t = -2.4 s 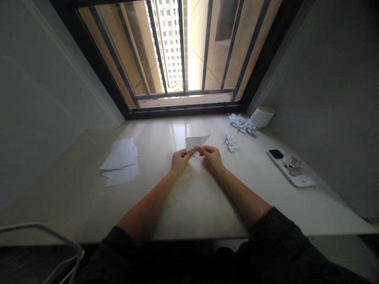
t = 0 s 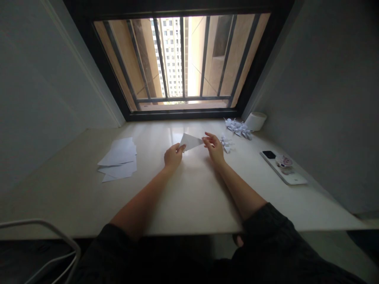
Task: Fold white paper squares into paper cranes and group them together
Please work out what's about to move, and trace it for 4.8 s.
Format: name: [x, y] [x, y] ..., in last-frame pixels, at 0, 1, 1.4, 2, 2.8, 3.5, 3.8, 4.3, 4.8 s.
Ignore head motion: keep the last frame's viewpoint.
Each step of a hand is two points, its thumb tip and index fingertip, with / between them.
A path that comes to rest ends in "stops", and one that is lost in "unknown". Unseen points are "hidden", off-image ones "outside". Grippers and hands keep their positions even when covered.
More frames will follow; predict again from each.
left hand: [185, 145]/[183, 152] [187, 145]/[187, 149] [176, 139]/[177, 144] [179, 140]/[183, 144] [181, 143]/[180, 138] [176, 140]/[178, 142] [174, 140]/[176, 142] [183, 142]/[181, 145] [182, 143]/[177, 138]
right hand: [204, 140]/[205, 135] [189, 150]/[190, 155] [189, 151]/[190, 157] [201, 141]/[199, 146] [196, 145]/[198, 139] [192, 151]/[193, 143] [196, 144]/[195, 148] [202, 139]/[203, 144] [200, 142]/[203, 140]

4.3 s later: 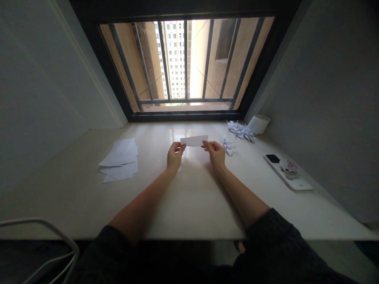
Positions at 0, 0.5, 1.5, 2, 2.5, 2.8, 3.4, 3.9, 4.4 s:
left hand: [185, 144]/[183, 146] [184, 145]/[179, 139] [186, 146]/[182, 143] [187, 146]/[183, 144] [189, 149]/[187, 150] [188, 149]/[186, 152] [188, 147]/[185, 154] [187, 147]/[185, 151] [185, 147]/[183, 151]
right hand: [205, 142]/[205, 146] [203, 144]/[205, 142] [205, 142]/[204, 145] [206, 142]/[204, 145] [206, 142]/[205, 145] [206, 142]/[205, 144] [191, 151]/[192, 154] [200, 145]/[201, 150] [201, 145]/[198, 151]

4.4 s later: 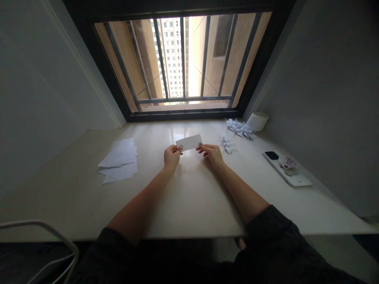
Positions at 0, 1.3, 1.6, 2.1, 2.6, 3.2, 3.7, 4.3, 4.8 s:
left hand: [184, 146]/[182, 150] [186, 145]/[186, 149] [188, 146]/[189, 150] [187, 145]/[191, 149] [185, 146]/[186, 150] [191, 148]/[190, 149] [186, 147]/[184, 156] [181, 144]/[183, 145] [181, 142]/[186, 141]
right hand: [200, 144]/[198, 150] [198, 145]/[199, 152] [201, 143]/[201, 149] [204, 141]/[202, 145] [198, 147]/[196, 146] [192, 150]/[193, 150] [203, 143]/[203, 143] [203, 147]/[196, 143] [201, 143]/[201, 147]

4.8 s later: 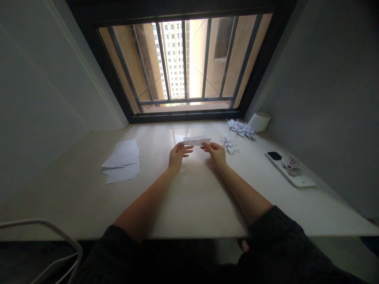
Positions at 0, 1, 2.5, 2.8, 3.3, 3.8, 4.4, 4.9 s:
left hand: [184, 143]/[188, 142] [187, 145]/[185, 144] [188, 145]/[186, 147] [190, 146]/[188, 148] [187, 144]/[186, 147] [186, 144]/[185, 146] [183, 144]/[181, 146] [191, 148]/[191, 151]
right hand: [203, 143]/[203, 148] [203, 145]/[209, 144] [194, 150]/[195, 151] [193, 151]/[195, 152] [198, 147]/[195, 151] [201, 146]/[201, 150] [198, 149]/[197, 150] [194, 151]/[194, 153]

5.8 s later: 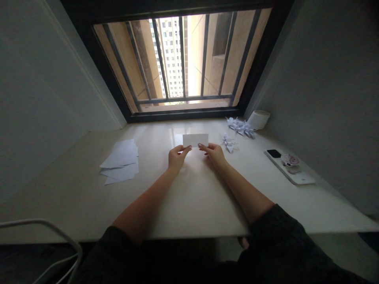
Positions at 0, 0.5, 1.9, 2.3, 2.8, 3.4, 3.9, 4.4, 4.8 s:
white paper square: [195, 140] [197, 140] [195, 148] [195, 144] [193, 143] [198, 148] [188, 139] [189, 142] [193, 146]
left hand: [191, 147]/[191, 150] [191, 146]/[193, 148] [185, 143]/[192, 149] [183, 144]/[186, 149] [183, 143]/[184, 149] [187, 144]/[190, 150] [184, 143]/[179, 142] [188, 146]/[170, 136] [183, 143]/[180, 139]
right hand: [200, 145]/[200, 149] [202, 143]/[202, 147] [200, 142]/[197, 150] [206, 140]/[204, 146] [204, 140]/[203, 147] [206, 140]/[204, 141] [198, 146]/[202, 134] [199, 146]/[200, 137] [205, 144]/[202, 137]

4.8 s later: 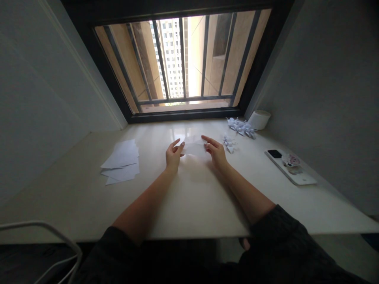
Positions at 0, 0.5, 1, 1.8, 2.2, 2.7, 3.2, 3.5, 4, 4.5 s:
left hand: [184, 143]/[180, 140] [191, 147]/[182, 138] [189, 145]/[181, 138] [190, 146]/[186, 138] [190, 148]/[188, 142] [195, 150]/[194, 148] [191, 148]/[193, 146] [190, 147]/[193, 147] [189, 146]/[190, 145] [189, 146]/[189, 144]
right hand: [205, 144]/[202, 137] [199, 147]/[201, 135] [196, 151]/[196, 140] [197, 148]/[198, 139] [197, 149]/[199, 138] [197, 148]/[201, 138] [194, 150]/[196, 141] [192, 153]/[192, 144] [191, 153]/[191, 144] [198, 147]/[199, 143]

